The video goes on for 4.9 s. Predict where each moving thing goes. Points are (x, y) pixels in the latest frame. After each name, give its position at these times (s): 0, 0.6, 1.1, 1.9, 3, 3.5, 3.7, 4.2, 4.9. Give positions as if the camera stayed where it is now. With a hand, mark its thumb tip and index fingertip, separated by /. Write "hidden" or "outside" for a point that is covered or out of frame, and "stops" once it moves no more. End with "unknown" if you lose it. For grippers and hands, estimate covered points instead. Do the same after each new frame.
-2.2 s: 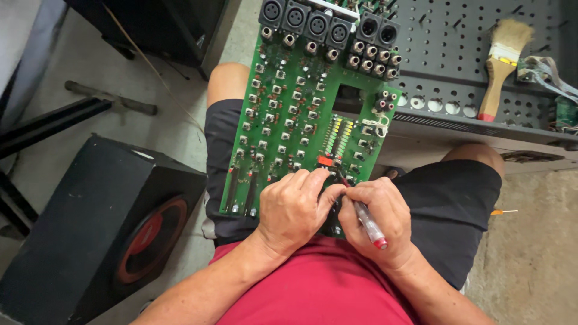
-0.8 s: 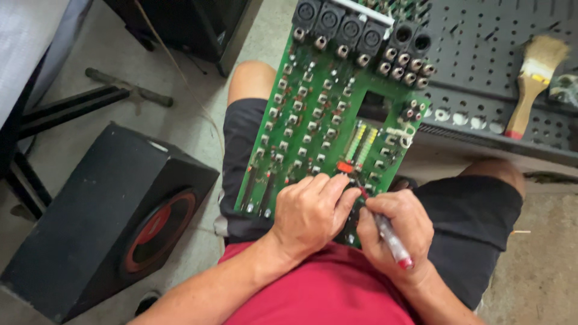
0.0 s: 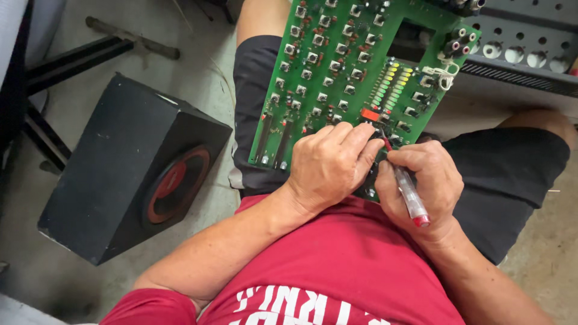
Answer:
large green mixer circuit board with LED meter: (356, 63) (356, 71) (357, 71) (357, 70) (360, 71) (360, 70) (362, 70) stops
clear tester screwdriver with red cap and shaft: (403, 178) (398, 179) (394, 180) (392, 181) (389, 198) (379, 196) (371, 199) (372, 201) (373, 181)
left hand: (380, 142)/(369, 132) (377, 143)/(369, 131) (376, 145)/(367, 133) (375, 144)/(367, 130) (335, 177)/(317, 131) (337, 174)/(318, 132) (330, 163)/(320, 130) (325, 157)/(322, 129) (321, 158)/(321, 130)
right hand: (385, 159)/(396, 154) (382, 162)/(392, 158) (378, 164)/(390, 158) (377, 165)/(388, 159) (375, 185)/(383, 179) (363, 185)/(371, 177) (356, 191)/(362, 181) (353, 195)/(359, 189) (357, 171)/(364, 164)

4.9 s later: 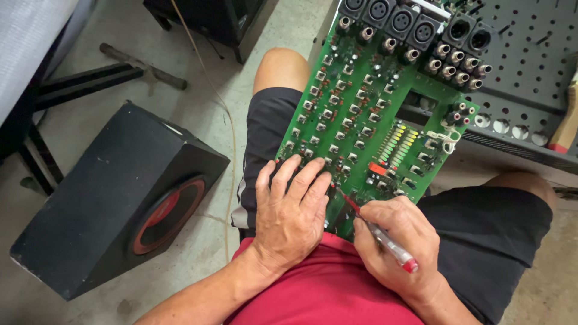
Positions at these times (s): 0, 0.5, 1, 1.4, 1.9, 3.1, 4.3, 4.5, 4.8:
clear tester screwdriver with red cap and shaft: (375, 228) (356, 243) (383, 233) (358, 216) (341, 228) (324, 225) (398, 251) (390, 251) (384, 259)
left hand: (323, 200)/(326, 174) (313, 192)/(325, 170) (303, 189)/(305, 166) (314, 194)/(298, 158) (296, 181)/(297, 159) (281, 180)/(284, 157) (342, 209)/(345, 193) stops
right hand: (358, 216)/(367, 211) (338, 233)/(344, 228) (363, 216)/(372, 209) (343, 207)/(350, 198) (327, 224)/(329, 216) (310, 222)/(310, 210) (381, 235)/(388, 228) (377, 236)/(381, 227) (366, 249)/(371, 243)

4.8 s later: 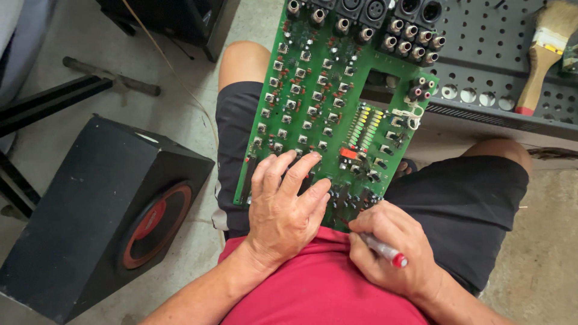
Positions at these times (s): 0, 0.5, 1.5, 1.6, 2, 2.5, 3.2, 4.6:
large green mixer circuit board with LED meter: (336, 108) (336, 109) (344, 118) (341, 120) (334, 124) (416, 54) outside outside
clear tester screwdriver with red cap and shaft: (369, 241) (405, 239) (427, 187) (413, 182) (398, 184) (492, 126) (508, 47) (519, 81)
left hand: (325, 197)/(325, 181) (331, 203)/(330, 184) (347, 169)/(331, 123) (344, 167)/(322, 117) (327, 168)/(290, 112) (396, 105)/(350, 38) (440, 25)/outside (416, 117)/(415, 66)
right hand: (352, 234)/(355, 227) (387, 219)/(393, 215) (410, 181)/(414, 166) (398, 177)/(398, 165) (378, 175)/(387, 167) (462, 115)/(478, 109) (488, 31)/(495, 23) (506, 71)/(506, 61)

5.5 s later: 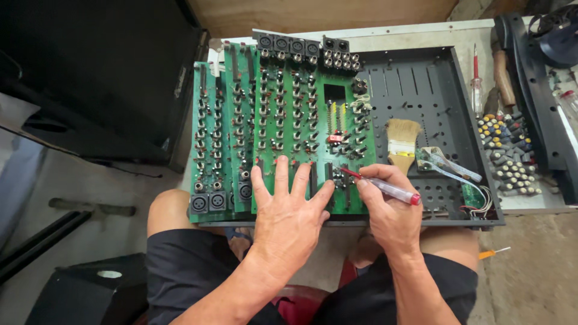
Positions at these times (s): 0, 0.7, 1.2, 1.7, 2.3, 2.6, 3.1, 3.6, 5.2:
clear tester screwdriver with red cap and shaft: (377, 182) (370, 188) (371, 189) (369, 188) (385, 198) (381, 202) (371, 201) (358, 200) (363, 195)
left hand: (326, 215)/(330, 181) (326, 216)/(329, 182) (327, 216)/(328, 182) (328, 211)/(331, 177) (328, 211)/(328, 174) (328, 213)/(327, 177) (319, 214)/(322, 177) (318, 216)/(320, 180) (133, 196)/(106, 178)
right hand: (362, 182)/(364, 172) (356, 192)/(354, 179) (356, 185)/(354, 175) (354, 181)/(354, 172) (363, 187)/(359, 189) (360, 193)/(357, 195) (350, 189)/(355, 189) (340, 189)/(349, 185) (344, 183)/(352, 180)

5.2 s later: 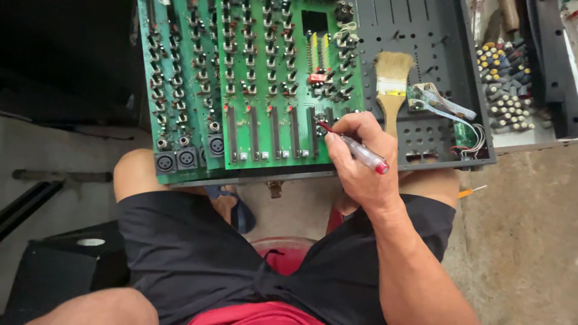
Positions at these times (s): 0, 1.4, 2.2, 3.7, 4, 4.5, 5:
clear tester screwdriver with red cap and shaft: (350, 144) (391, 123) (392, 125) (408, 140) (408, 145) (403, 147) (421, 140)
left hand: (89, 163)/(51, 144) (367, 138)/(351, 110) (367, 143)/(341, 139) (336, 154)/(327, 135) (323, 169)/(321, 152) (329, 173)/(323, 145) (319, 165)/(309, 137)
right hand: (330, 133)/(338, 130) (369, 122)/(371, 118) (375, 122)/(379, 124) (395, 131)/(404, 124) (395, 138)/(403, 124) (394, 138)/(398, 129) (407, 131)/(420, 123)

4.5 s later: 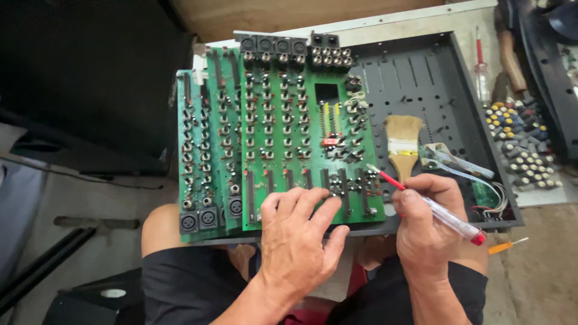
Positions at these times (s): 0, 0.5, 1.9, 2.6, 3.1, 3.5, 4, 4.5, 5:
clear tester screwdriver with red cap and shaft: (423, 201) (441, 195) (403, 192) (396, 195) (405, 205) (422, 189) (387, 193) (381, 194) (393, 208)
left hand: (346, 229)/(338, 200) (335, 220)/(324, 192) (356, 238)/(351, 212) (356, 239)/(352, 212) (356, 239)/(352, 212) (356, 238)/(350, 212) (355, 237)/(351, 210) (357, 238)/(352, 210) (358, 235)/(341, 209)
right hand: (411, 193)/(415, 183) (425, 186)/(438, 177) (385, 184)/(387, 180) (379, 189)/(380, 179) (389, 204)/(385, 201) (406, 185)/(410, 177) (375, 192)/(376, 182) (368, 192)/(371, 180) (376, 206)/(375, 202)

